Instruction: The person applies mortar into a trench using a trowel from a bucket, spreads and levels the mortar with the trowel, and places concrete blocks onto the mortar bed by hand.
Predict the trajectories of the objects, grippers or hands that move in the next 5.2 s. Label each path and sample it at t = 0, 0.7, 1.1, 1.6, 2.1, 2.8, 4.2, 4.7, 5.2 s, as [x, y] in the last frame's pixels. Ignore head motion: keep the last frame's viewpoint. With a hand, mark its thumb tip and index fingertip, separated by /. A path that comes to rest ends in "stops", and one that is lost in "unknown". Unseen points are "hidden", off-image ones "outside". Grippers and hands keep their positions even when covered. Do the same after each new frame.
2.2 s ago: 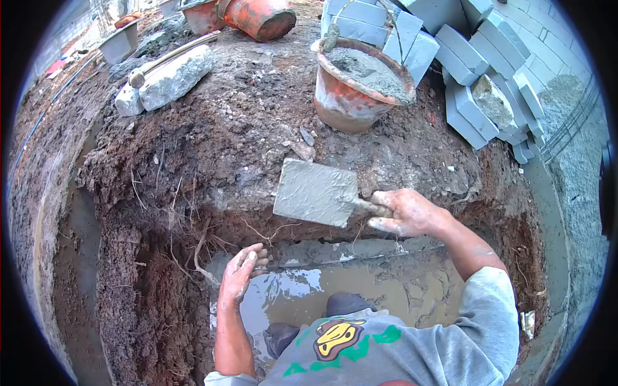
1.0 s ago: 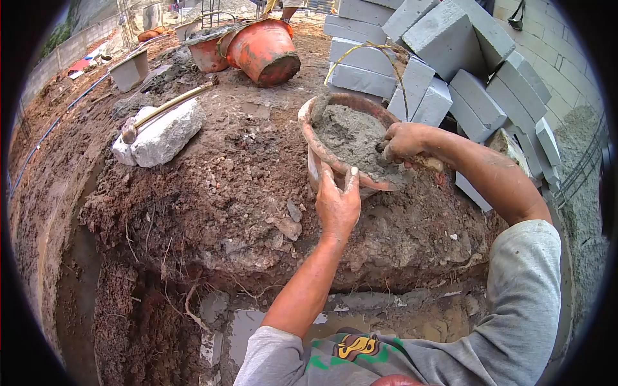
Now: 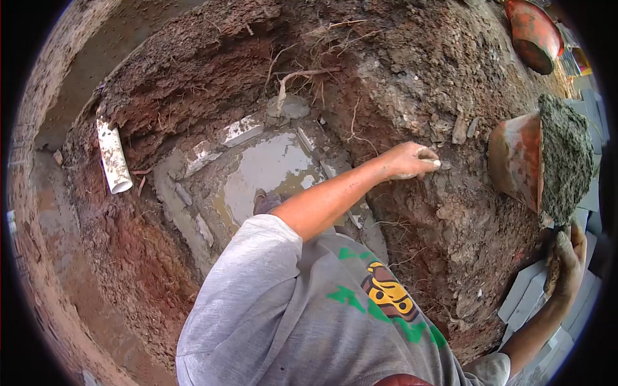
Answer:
metal trowel with wooden handle: [564, 205] [263, 125] [265, 105] [280, 108] [240, 135] [271, 138] [262, 125] [222, 130] [250, 121]
left hand: [437, 167]/[430, 160] [222, 215]/[223, 218] [230, 197]/[230, 198] [232, 189]/[232, 191] [220, 194]/[220, 197] [228, 187]/[228, 190] [218, 183]/[218, 185] [221, 186]/[221, 187] [219, 170]/[219, 171]
right hand: [561, 234]/[559, 216] [275, 130]/[278, 126] [273, 105]/[270, 102] [287, 120]/[292, 117] [242, 144]/[249, 144] [268, 143]/[267, 146] [258, 134]/[263, 137] [233, 135]/[232, 131] [261, 138]/[262, 133]

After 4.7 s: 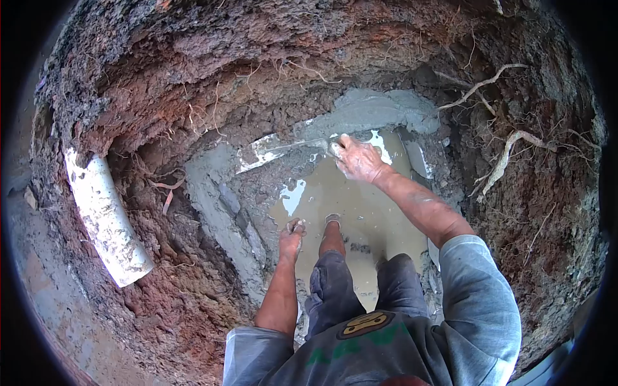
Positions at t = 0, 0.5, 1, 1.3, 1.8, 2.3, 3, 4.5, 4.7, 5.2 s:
metal trowel with wooden handle: [319, 144] [399, 164] hidden hidden hidden hidden hidden [320, 126] [313, 128] [345, 132]
right hand: [341, 160]/[339, 150] [413, 205]/[414, 192] unknown

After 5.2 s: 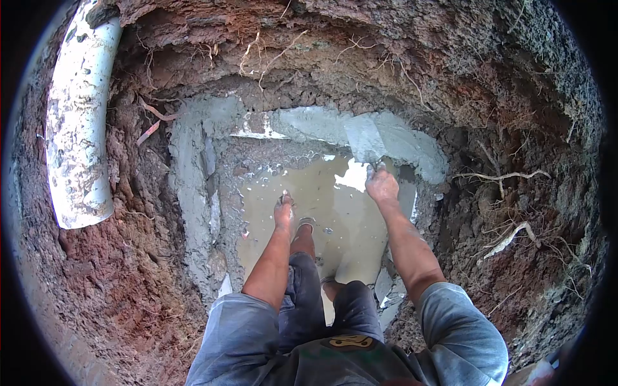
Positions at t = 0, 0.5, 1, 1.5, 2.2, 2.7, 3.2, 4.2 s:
metal trowel with wooden handle: [367, 148] [309, 136] [360, 144] [320, 157] [388, 161] [442, 180] [438, 185] hidden
left hand: [286, 191]/[287, 195] [274, 178]/[276, 179] [277, 181]/[279, 186] [276, 187]/[276, 188] [288, 191]/[286, 193] [296, 194]/[293, 195] [300, 194]/[296, 197] unknown
right hand: [369, 170]/[378, 173] [322, 157]/[328, 152] [370, 164]/[379, 164] [334, 175]/[336, 167] [396, 179]/[403, 174] [432, 197]/[436, 201] [426, 202]/[429, 204] unknown

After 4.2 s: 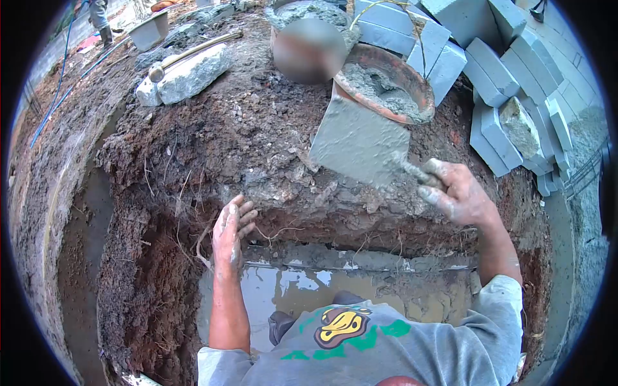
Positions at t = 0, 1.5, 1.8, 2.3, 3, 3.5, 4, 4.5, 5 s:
metal trowel with wooden handle: [377, 150] [382, 85] [392, 77] [429, 128] [270, 262] [271, 256] [268, 256] [294, 263] [369, 151]
left hand: [232, 205]/[240, 198] [338, 72]/[332, 62] [342, 71]/[327, 71] [223, 239]/[230, 230] [245, 287]/[251, 281] [251, 282]/[257, 276] [267, 302]/[274, 300] [254, 297]/[261, 298] [243, 223]/[253, 217]
right hand: [423, 192]/[427, 179] [386, 82]/[384, 88] [395, 78]/[397, 85] [458, 140]/[447, 141] [281, 269]/[281, 262] [283, 268]/[285, 260] [280, 260]/[282, 257] [307, 270]/[311, 265] [406, 193]/[410, 182]

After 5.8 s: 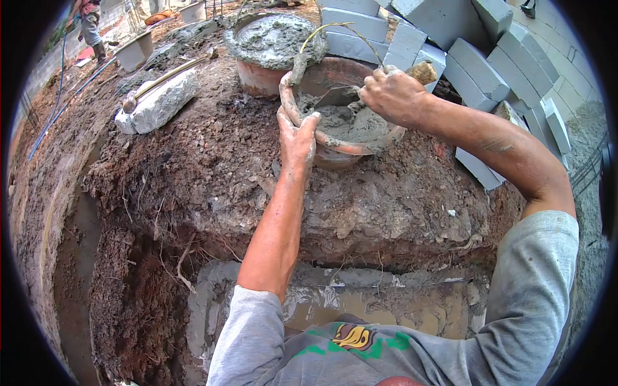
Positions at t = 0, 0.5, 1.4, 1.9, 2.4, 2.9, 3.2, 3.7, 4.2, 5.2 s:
metal trowel with wooden handle: [352, 94] [361, 127] [330, 112] [362, 106] [402, 158] [294, 301] [282, 287] [279, 277] [284, 274] [292, 282]
left hand: [314, 115]/[295, 99] [322, 120]/[297, 106] [317, 113]/[289, 100] [319, 113]/[287, 98] [194, 268]/[200, 255] [236, 335]/[242, 327] [254, 307]/[260, 302] [252, 284]/[260, 279] [252, 282]/[260, 280] [251, 303]/[257, 304]
right hand: [380, 98]/[380, 91] [381, 140]/[389, 139] [336, 110]/[337, 119] [376, 107]/[375, 117] [432, 169]/[415, 156] [317, 314]/[316, 310] [296, 297]/[298, 292] [290, 286]/[290, 279] [286, 274]/[293, 273] [299, 294]/[303, 288]

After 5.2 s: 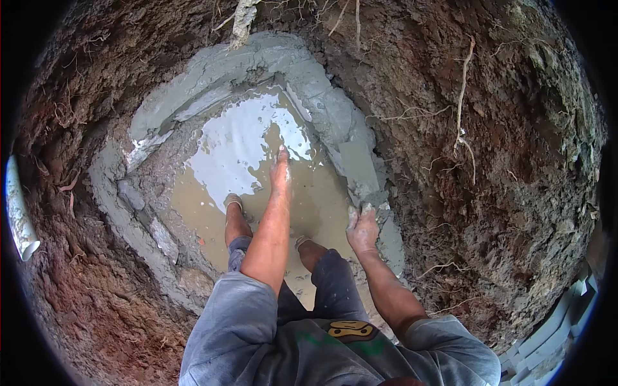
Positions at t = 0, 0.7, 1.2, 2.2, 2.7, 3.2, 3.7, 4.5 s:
metal trowel with wooden handle: [362, 185] [373, 198] [382, 182] [373, 199] [392, 206] [406, 248] [462, 358] hidden
left hand: [283, 148]/[284, 151] [279, 161]/[276, 162] [276, 174]/[274, 176] [291, 165]/[280, 155] [277, 157]/[274, 138] [283, 155]/[301, 133] [365, 137]/[365, 102] [550, 224]/[548, 174]
right hand: [353, 211]/[362, 207] [365, 220]/[376, 216] [373, 209]/[378, 210] [367, 223]/[369, 229] [387, 230]/[389, 226] [395, 263]/[396, 259] outside/[443, 385] unknown

